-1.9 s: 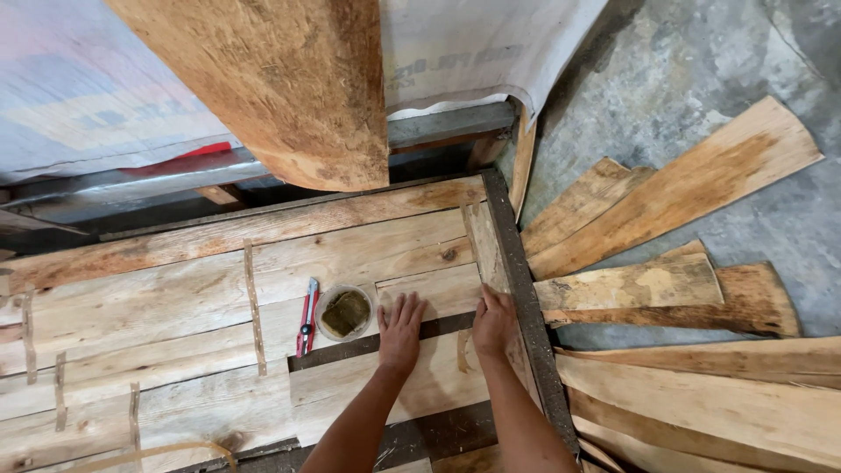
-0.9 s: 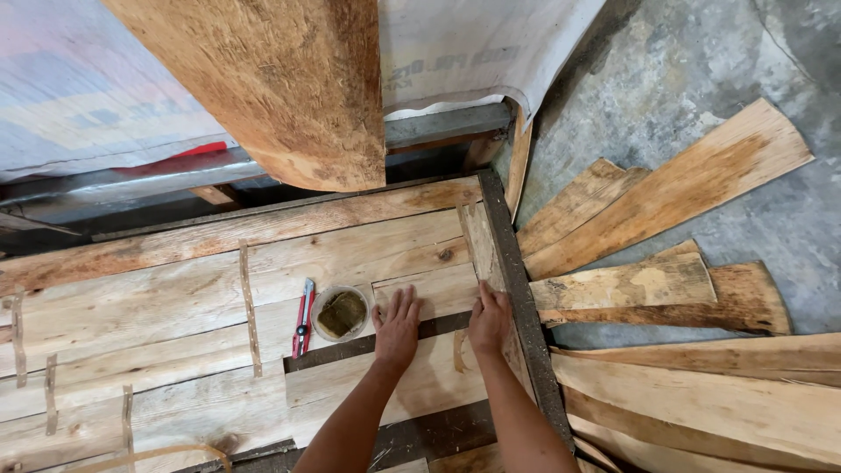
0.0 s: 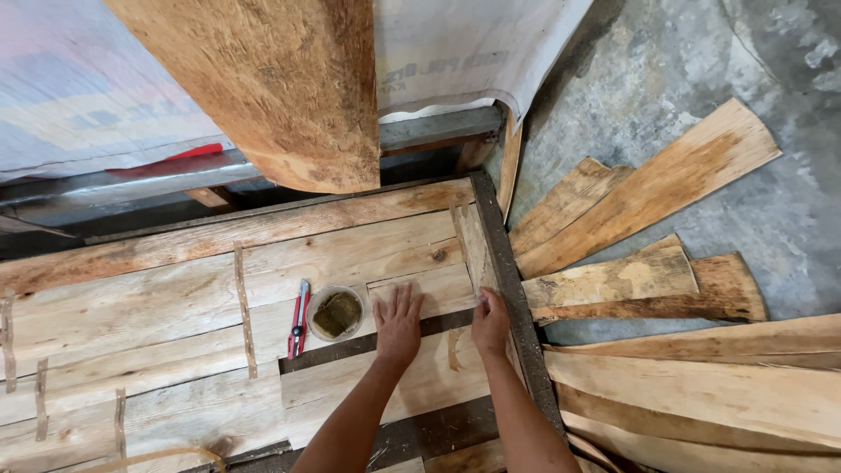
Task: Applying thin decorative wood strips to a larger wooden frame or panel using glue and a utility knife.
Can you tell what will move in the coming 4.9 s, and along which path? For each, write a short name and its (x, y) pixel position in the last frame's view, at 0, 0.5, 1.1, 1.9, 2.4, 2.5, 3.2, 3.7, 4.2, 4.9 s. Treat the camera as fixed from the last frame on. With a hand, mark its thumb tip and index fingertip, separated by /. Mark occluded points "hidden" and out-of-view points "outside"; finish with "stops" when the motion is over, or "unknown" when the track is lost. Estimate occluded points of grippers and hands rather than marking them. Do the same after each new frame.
short strip of brown paper tape: (453, 349) (455, 347) (454, 351) (448, 372) (435, 377) (429, 368) (382, 396) (361, 375) (342, 314) (351, 306)
left hand: (413, 320)/(419, 294) (423, 363)/(429, 344) (392, 414)/(397, 402) (382, 443)/(385, 434) (380, 448)/(382, 439) (381, 442)/(380, 430) (367, 430)/(370, 430) (343, 399)/(344, 400) (326, 331)/(323, 330) (334, 315)/(322, 308)
right hand: (479, 302)/(481, 286) (455, 341)/(466, 342) (467, 358)/(470, 352) (458, 382)/(463, 377) (448, 383)/(453, 381) (434, 392)/(436, 389) (384, 412)/(382, 414) (351, 388)/(355, 390) (348, 325)/(367, 313) (338, 308)/(364, 296)

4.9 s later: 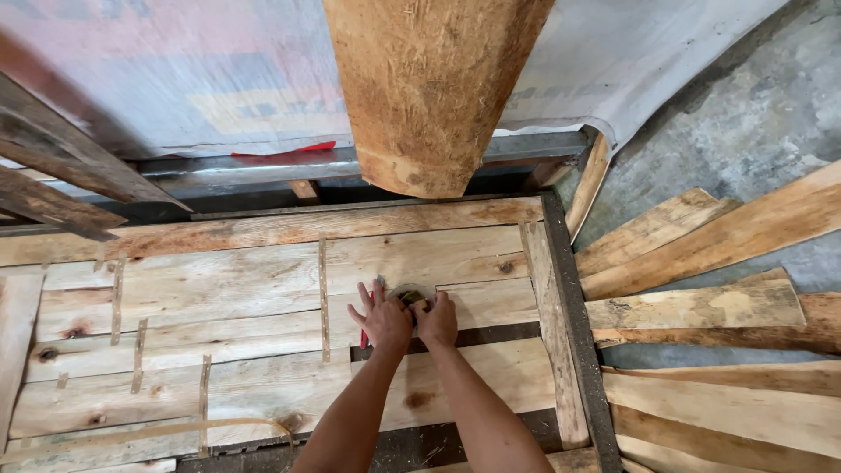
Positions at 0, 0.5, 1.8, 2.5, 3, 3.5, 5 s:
short strip of brown paper tape: (420, 305) (419, 308) (410, 320) (445, 336) (470, 363) (486, 374) (548, 321)
left hand: (408, 310)/(396, 303) (408, 311)/(399, 306) (397, 344)/(396, 352) (433, 362)/(425, 364) (461, 388)/(460, 397) (481, 399)/(480, 407) (514, 307)/(527, 290)
right hand: (411, 305)/(435, 296) (412, 304)/(435, 295) (420, 297)/(437, 300) (457, 338)/(463, 328) (482, 363)/(476, 359) (496, 361)/(492, 361) (552, 319)/(550, 319)

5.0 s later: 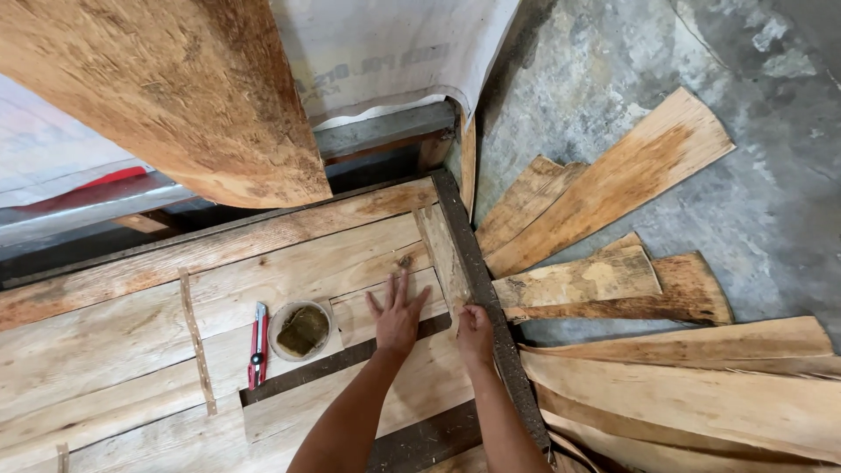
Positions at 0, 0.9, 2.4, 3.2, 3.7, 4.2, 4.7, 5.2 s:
short strip of brown paper tape: (459, 313) (455, 312) (440, 278) stops
right hand: (461, 310)/(461, 310) (457, 306)/(456, 308) (435, 265)/(444, 276) (435, 263)/(446, 278) (434, 264)/(448, 282) (433, 264)/(450, 280) (433, 265)/(452, 282) (433, 265)/(457, 283)

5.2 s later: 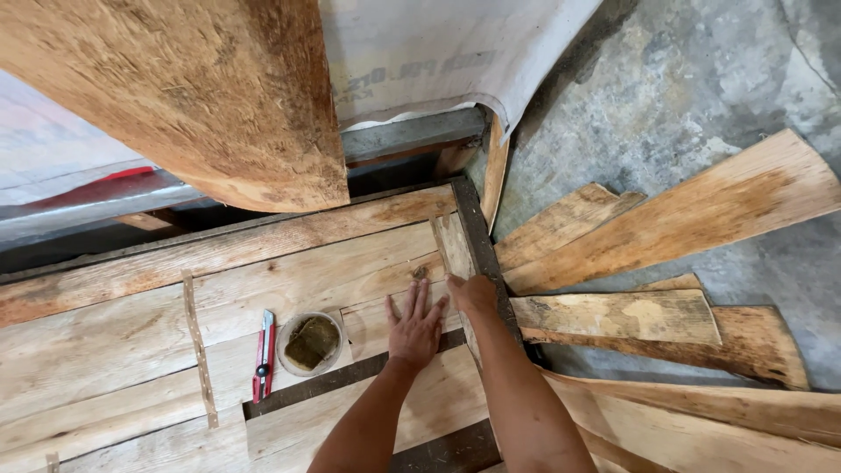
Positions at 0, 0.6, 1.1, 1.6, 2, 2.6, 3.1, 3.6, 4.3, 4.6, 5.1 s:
right hand: (445, 276)/(469, 295) (468, 294)/(461, 285) (459, 272)/(464, 275) (447, 273)/(466, 282) (450, 282)/(466, 280) (456, 296)/(471, 297) (457, 314)/(474, 311) (465, 320)/(475, 313) (463, 313)/(471, 300) (460, 321)/(471, 301) (459, 303)/(471, 295)

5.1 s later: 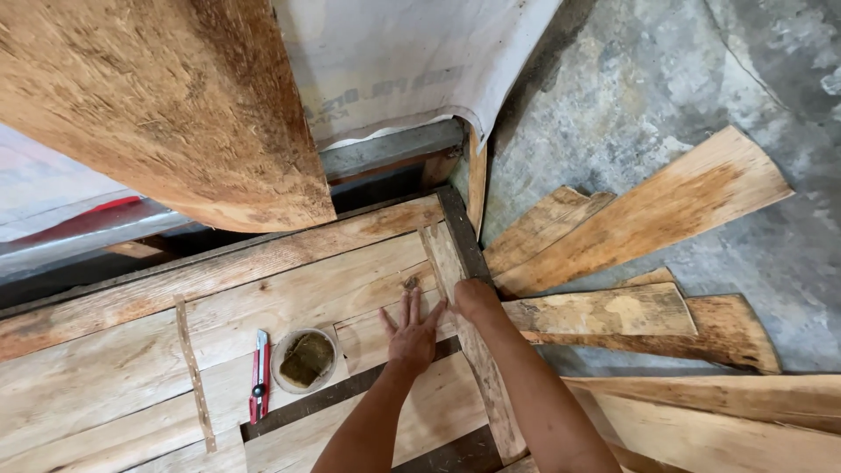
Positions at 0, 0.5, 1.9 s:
right hand: (453, 312)/(465, 303) (451, 315)/(461, 293) (439, 291)/(463, 287)

